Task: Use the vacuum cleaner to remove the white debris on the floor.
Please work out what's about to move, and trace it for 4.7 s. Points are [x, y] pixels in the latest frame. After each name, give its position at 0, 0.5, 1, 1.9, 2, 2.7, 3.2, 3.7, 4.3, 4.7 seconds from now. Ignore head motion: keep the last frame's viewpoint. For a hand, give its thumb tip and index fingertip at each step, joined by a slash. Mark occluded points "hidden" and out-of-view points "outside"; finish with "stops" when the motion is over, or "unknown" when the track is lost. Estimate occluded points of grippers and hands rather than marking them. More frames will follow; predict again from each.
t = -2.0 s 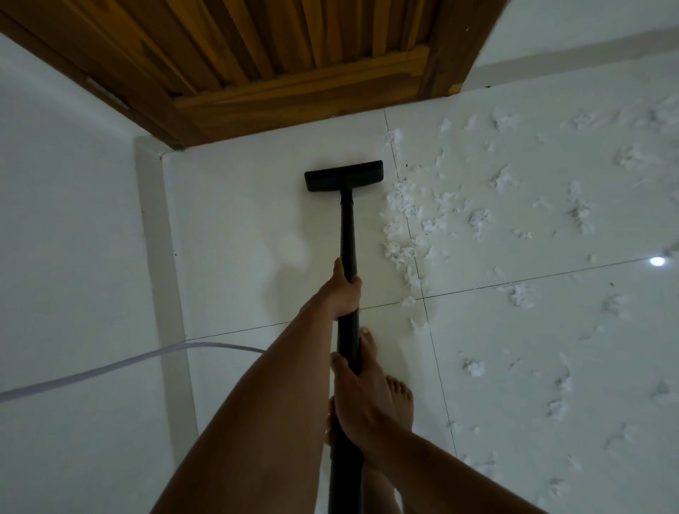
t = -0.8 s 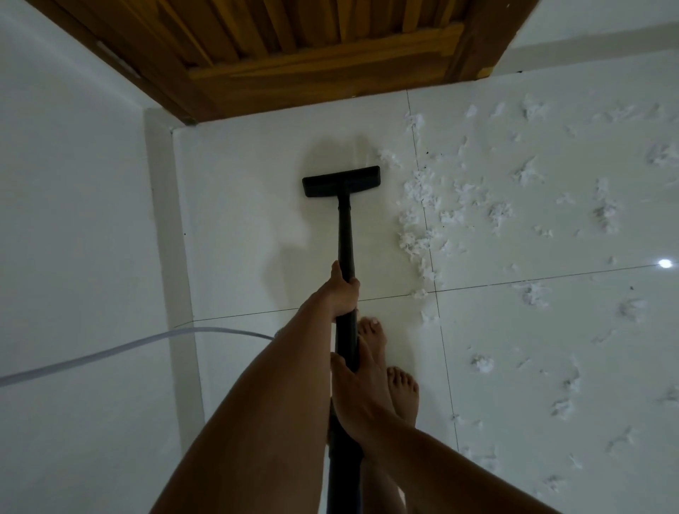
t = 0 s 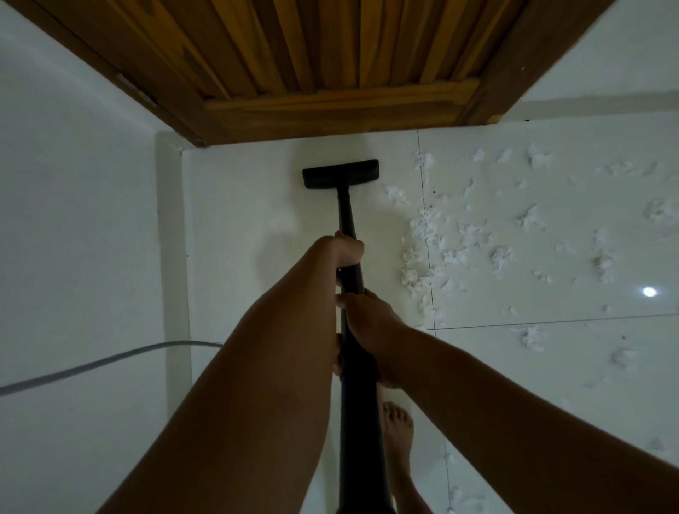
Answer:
black vacuum wand with floor nozzle: [351, 273] [345, 253] [347, 310] [338, 245] [338, 247] [349, 352] [377, 497] outside [381, 468] [373, 414]
left hand: [357, 244]/[344, 243] [355, 226]/[345, 235] [355, 280]/[342, 272] [346, 215]/[335, 214] [345, 217]/[333, 216] [356, 314]/[345, 313] [378, 432]/[363, 418] [388, 448]/[372, 440] [379, 410]/[368, 400] [373, 366]/[359, 356]
right hand: [341, 299]/[339, 287] [333, 275]/[330, 270] [334, 343]/[334, 329] [327, 264]/[325, 258] [327, 267]/[322, 262] [341, 403]/[336, 386] outside outside outside [372, 475]/[368, 457]

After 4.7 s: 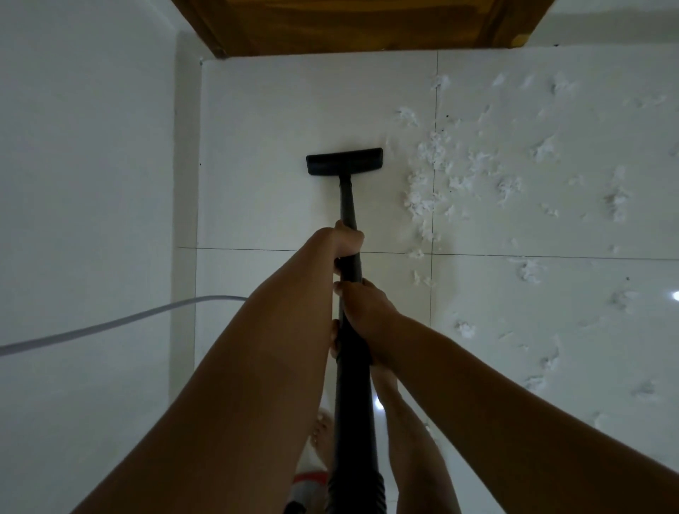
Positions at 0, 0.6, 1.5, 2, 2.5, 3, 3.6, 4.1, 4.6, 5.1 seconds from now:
black vacuum wand with floor nozzle: [350, 267] [336, 345] outside outside outside outside outside outside outside outside
left hand: [357, 238]/[347, 235] [348, 307]/[340, 304] [347, 497]/[337, 464] outside unknown
right hand: [337, 289]/[337, 283] [317, 390]/[321, 378] outside outside unknown

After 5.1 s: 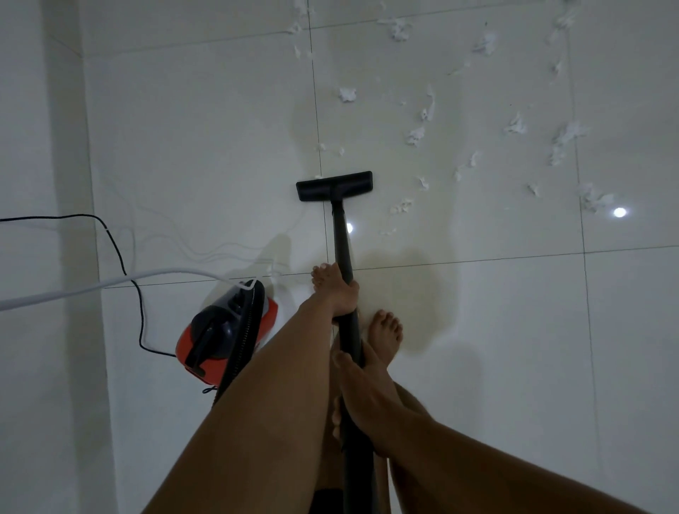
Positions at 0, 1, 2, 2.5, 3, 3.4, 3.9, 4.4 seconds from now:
black vacuum wand with floor nozzle: [347, 303] [338, 267] [334, 229] [332, 191] [333, 157] [324, 139] [295, 94] [276, 64]
left hand: [354, 284]/[331, 265] [348, 255]/[329, 235] [343, 223]/[324, 207] [343, 190]/[324, 174] [342, 159]/[323, 147] [336, 138]/[314, 130] [307, 101]/[290, 92] [290, 64]/[275, 57]
right hand: [337, 351]/[341, 337] [333, 316]/[339, 302] [326, 263]/[330, 253] [313, 227]/[318, 224] [321, 183]/[320, 177] [312, 159]/[318, 161] [267, 95]/[284, 106] [249, 65]/[269, 67]

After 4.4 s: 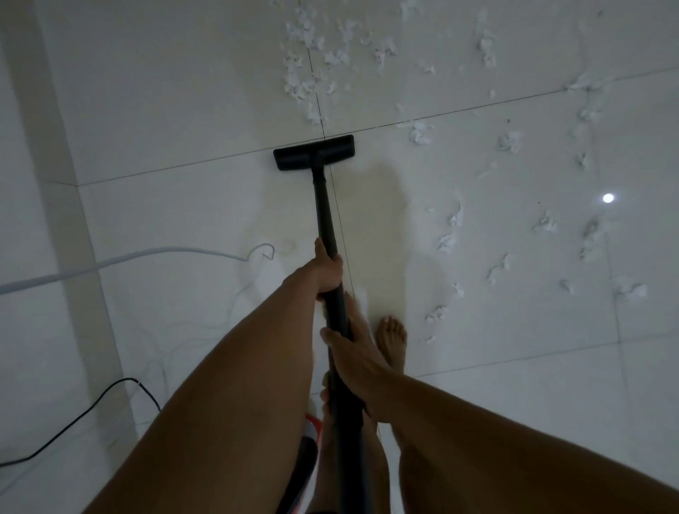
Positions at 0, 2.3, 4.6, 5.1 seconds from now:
black vacuum wand with floor nozzle: [332, 278] [305, 167] [308, 156] [290, 115]
left hand: [339, 255]/[317, 236] [317, 166]/[297, 151] [310, 125]/[290, 117] [296, 85]/[275, 81]
right hand: [323, 331]/[335, 305] [300, 201]/[302, 192] unknown

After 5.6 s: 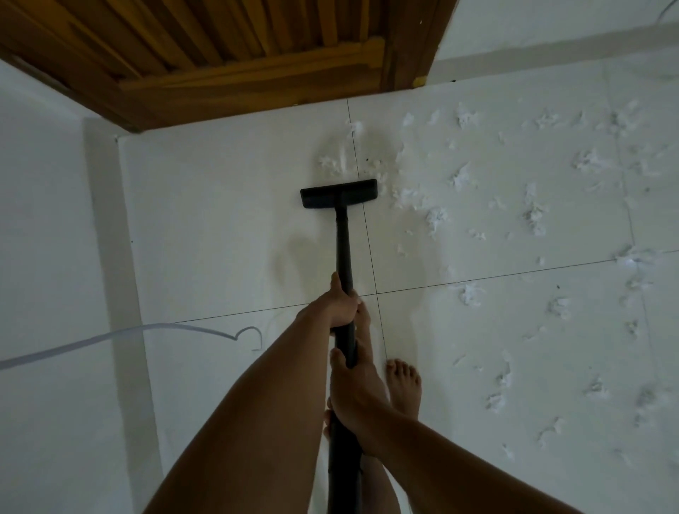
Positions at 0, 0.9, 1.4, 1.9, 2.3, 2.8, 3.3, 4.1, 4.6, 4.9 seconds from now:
black vacuum wand with floor nozzle: [344, 309] [347, 281] [368, 329] [367, 318] [354, 278] [350, 249] [352, 231] [360, 219] [348, 248] [347, 211]
left hand: [353, 291]/[334, 271] [356, 268]/[336, 249] [376, 307]/[354, 288] [371, 296]/[351, 276] [362, 262]/[345, 242] [359, 238]/[342, 218] [361, 222]/[342, 204] [368, 206]/[346, 192] [354, 235]/[333, 221] [354, 201]/[333, 187]
right hand: [336, 352]/[351, 325] [343, 322]/[361, 299] unknown

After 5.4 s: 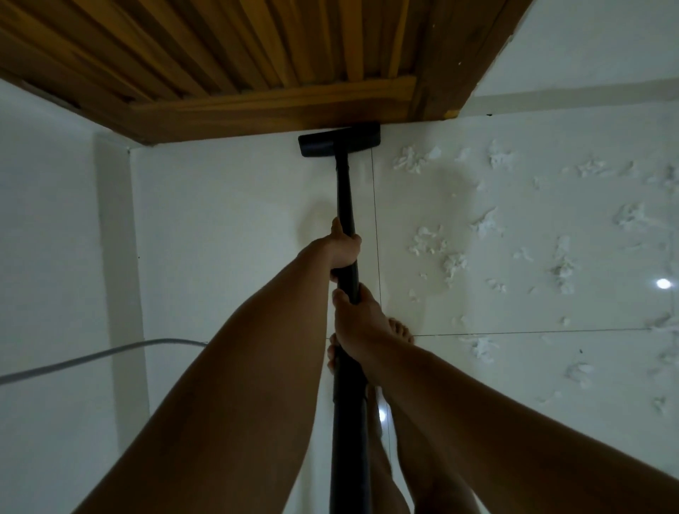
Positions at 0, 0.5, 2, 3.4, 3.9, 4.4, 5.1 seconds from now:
black vacuum wand with floor nozzle: [347, 260] [344, 355] outside outside outside outside outside
left hand: [355, 238]/[340, 220] [355, 320]/[338, 296] outside outside outside outside outside
right hand: [342, 288]/[344, 282] [336, 403]/[332, 392] outside outside outside outside outside

